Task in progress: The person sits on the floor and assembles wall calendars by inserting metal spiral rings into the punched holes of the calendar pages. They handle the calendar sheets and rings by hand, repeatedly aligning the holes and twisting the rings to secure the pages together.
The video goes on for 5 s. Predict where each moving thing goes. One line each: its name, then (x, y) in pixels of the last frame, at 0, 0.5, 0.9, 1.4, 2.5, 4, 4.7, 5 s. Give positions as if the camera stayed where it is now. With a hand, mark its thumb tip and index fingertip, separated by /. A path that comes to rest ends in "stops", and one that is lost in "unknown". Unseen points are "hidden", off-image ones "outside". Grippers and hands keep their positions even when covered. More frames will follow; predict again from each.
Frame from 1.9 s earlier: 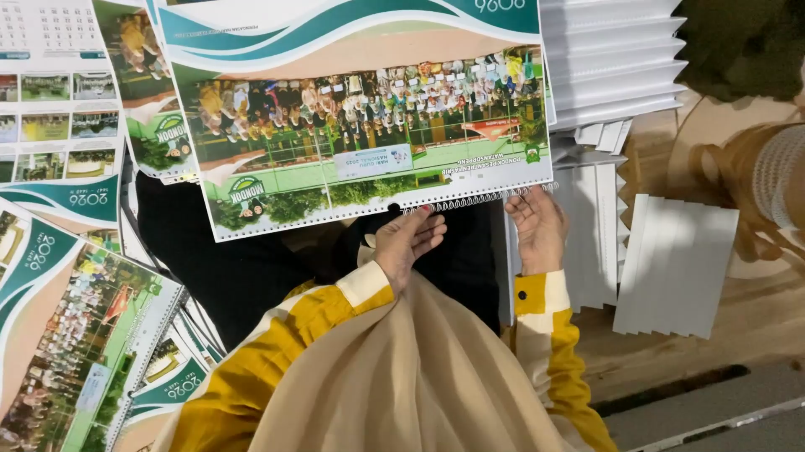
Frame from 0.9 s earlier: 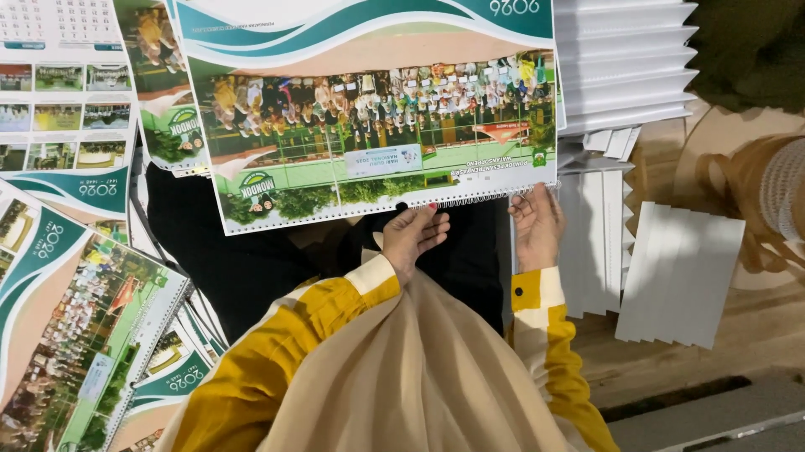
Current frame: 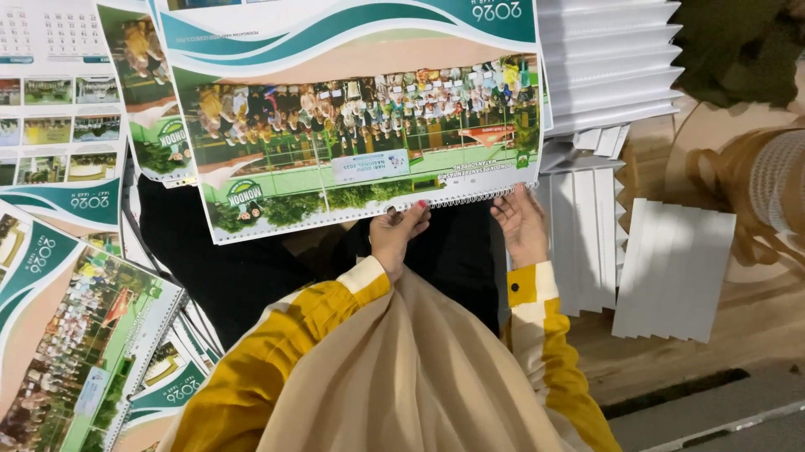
right hand: (522, 185)/(515, 189) (523, 186)/(517, 195) (515, 185)/(511, 193) (517, 179)/(513, 189) (502, 184)/(507, 190) (492, 189)/(489, 196) (496, 189)/(499, 200) (494, 184)/(496, 192)

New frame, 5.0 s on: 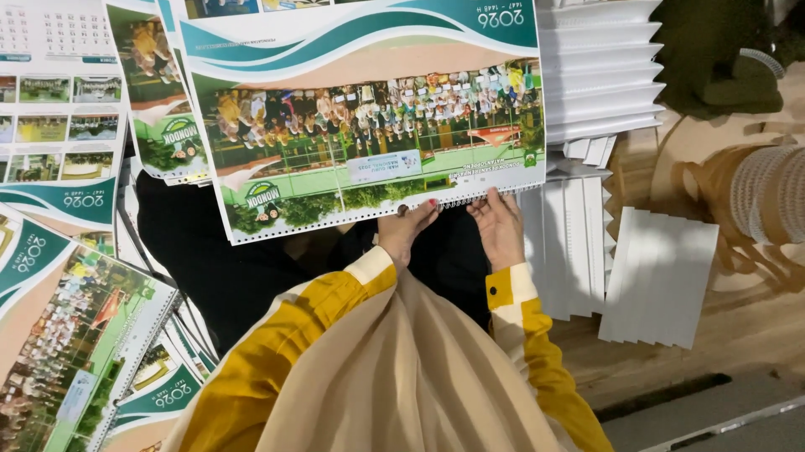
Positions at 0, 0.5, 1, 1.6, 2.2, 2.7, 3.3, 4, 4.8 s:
2026 wall calendar with punched holes: (365, 94) (363, 94) (365, 92) (389, 95) (389, 101) (395, 87) stops
white metal spiral binding wire: (474, 198) (475, 199) (474, 198) (501, 187) (504, 187) (506, 182) (497, 184) stops
white metal spiral binding wire: hidden hidden hidden hidden (521, 233) (623, 205) (363, 238) (358, 224) (359, 228)
left hand: (424, 195)/(416, 207) (437, 198)/(431, 212) (438, 204)/(428, 219) (429, 192)/(433, 203) (378, 225)/(377, 223) (385, 227)/(389, 224) (345, 244)/(347, 234) (339, 226)/(344, 233) (340, 232)/(346, 238)
right hand: (490, 189)/(492, 197) (492, 193)/(494, 200) (499, 186)/(496, 192) (542, 173)/(539, 175) (509, 256)/(522, 260) (587, 231)/(588, 232) (410, 238)/(408, 225) (408, 208)/(414, 213) (408, 209)/(416, 213)

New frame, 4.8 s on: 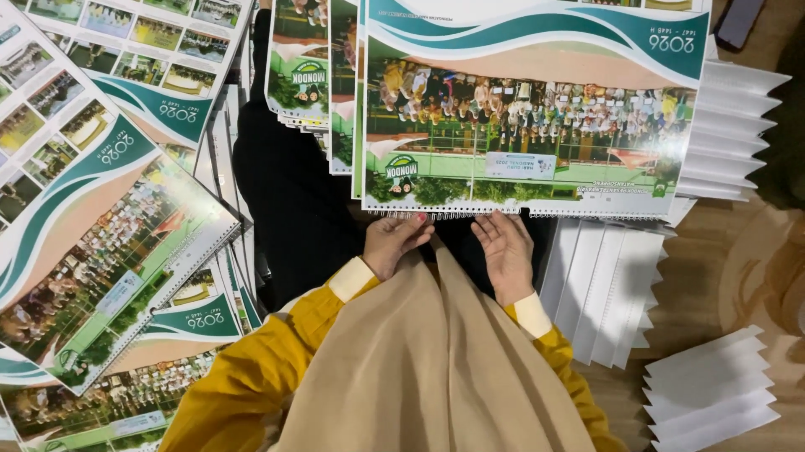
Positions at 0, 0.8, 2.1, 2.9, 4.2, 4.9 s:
2026 wall calendar with punched holes: (528, 87) (530, 85) (525, 79) (521, 80) (519, 81) (509, 92)
white metal spiral binding wire: (597, 215) (597, 217) (594, 214) (592, 217) (592, 218) (578, 228)
white metal spiral binding wire: (440, 216) (468, 266) (470, 251) (515, 255) (526, 263) (540, 268)
left hand: (422, 215)/(421, 222) (353, 197)/(363, 200) (354, 195)/(354, 184) (381, 194)/(379, 197) (440, 216)/(441, 217) (520, 225)/(510, 227)
right hand: (495, 212)/(500, 218) (474, 214)/(467, 215) (493, 196)/(487, 213) (552, 212)/(546, 219) (550, 210)/(547, 218) (578, 220)/(570, 227)

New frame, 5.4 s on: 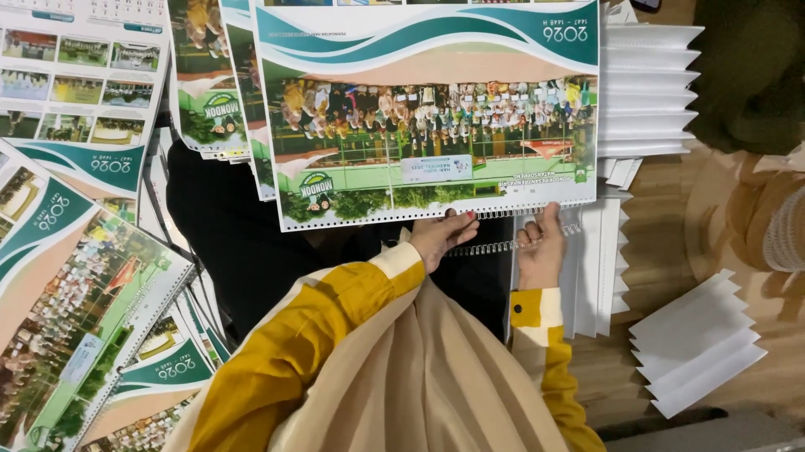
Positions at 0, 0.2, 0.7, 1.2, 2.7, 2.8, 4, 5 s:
2026 wall calendar with punched holes: (430, 89) (429, 88) (430, 88) (427, 81) (421, 83) (422, 84) (423, 88) (406, 63)
white metal spiral binding wire: (526, 210) (527, 210) (526, 208) (526, 213) (528, 212) (527, 213) (514, 219) (453, 277)
white metal spiral binding wire: (509, 245) (517, 241) (524, 246) (540, 240) (545, 235) (544, 236) (536, 250) hidden
left hand: (471, 215)/(466, 224) (470, 208)/(466, 222) (473, 211)/(466, 217) (470, 211)/(462, 221) (487, 218)/(478, 222) (487, 218)/(474, 222) (493, 217)/(462, 220) (445, 213)/(434, 225)
right hand: (555, 203)/(548, 213) (555, 200)/(559, 212) (582, 196)/(569, 209) (599, 195)/(589, 212) (608, 195)/(594, 211) (601, 198)/(587, 210) (580, 203)/(567, 204) (580, 187)/(587, 173)

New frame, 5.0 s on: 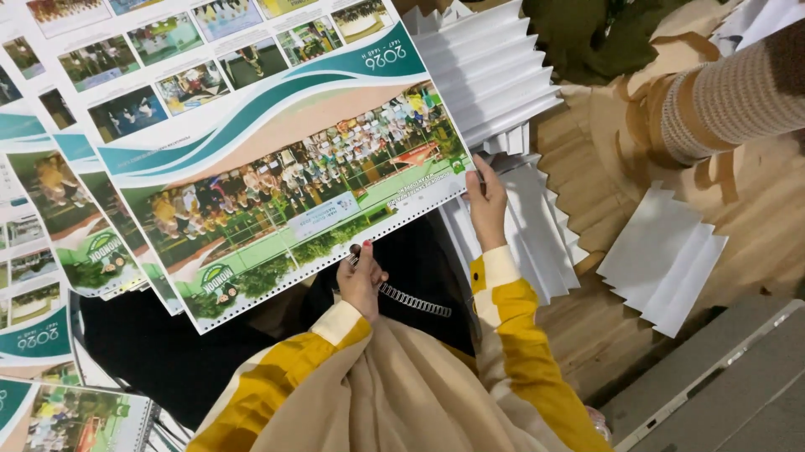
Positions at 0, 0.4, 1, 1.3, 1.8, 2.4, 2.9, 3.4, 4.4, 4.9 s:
2026 wall calendar with punched holes: (270, 132) (272, 130) (267, 131) (266, 139) (291, 128) (288, 142) (249, 11) (223, 37) (245, 90) (274, 164)
white metal spiral binding wire: (402, 298) (394, 304) (383, 317) outside (194, 330) (140, 292) (61, 235) outside (26, 277) (123, 292)
left hand: (369, 244)/(365, 258) (359, 248)/(358, 263) (404, 263)/(412, 270) (41, 313)/(66, 286) (215, 315)/(212, 321) (213, 301)/(215, 302) (107, 188)/(96, 199) outside (53, 230)/(54, 244) (150, 269)/(140, 277)
right hand: (472, 170)/(475, 156) (460, 180)/(474, 155) (459, 167)/(462, 153) (462, 175)/(464, 160) (461, 143)/(472, 145) (446, 160)/(458, 134) (457, 15)/outside outside (428, 127)/(440, 103) (430, 163)/(440, 134)

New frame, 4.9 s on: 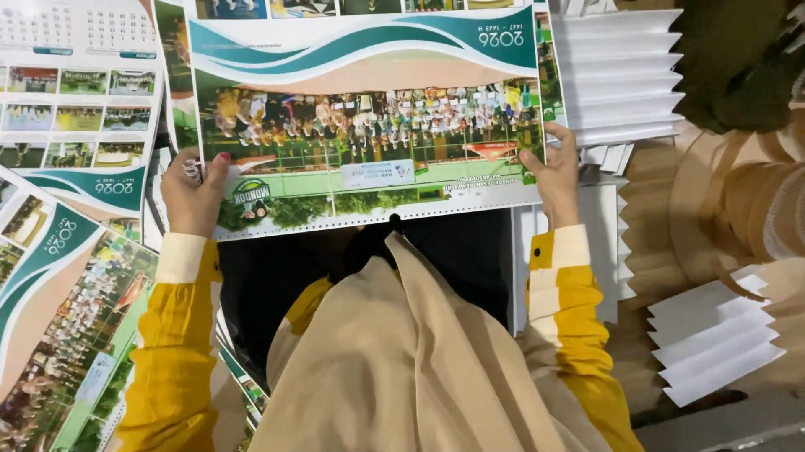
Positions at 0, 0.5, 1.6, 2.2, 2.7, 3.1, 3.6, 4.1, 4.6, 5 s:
2026 wall calendar with punched holes: (367, 95) (369, 102) (369, 100) (373, 95) (373, 95) (373, 95) (373, 95) (384, 104) (381, 112) (375, 111)
white metal spiral binding wire: (191, 169) (195, 249) (199, 244) (289, 280) (443, 242) (464, 228) (470, 213) (475, 204) (476, 201) (470, 206)
left hand: (221, 157)/(209, 162) (242, 244)/(205, 200) (244, 238)/(206, 195) (285, 279)/(323, 267) (462, 221)/(477, 212) (442, 231)/(441, 224) (454, 210)/(449, 218) (455, 199)/(453, 209) (448, 204)/(453, 210) (448, 212)/(453, 214)
right hand: (522, 150)/(546, 122) (522, 212)/(550, 167) (518, 207)/(547, 166) (445, 279)/(429, 289) (497, 226)/(484, 215) (522, 220)/(513, 208) (534, 205)/(527, 210) (536, 193)/(525, 200) (527, 184)/(522, 198) (529, 188)/(525, 204)

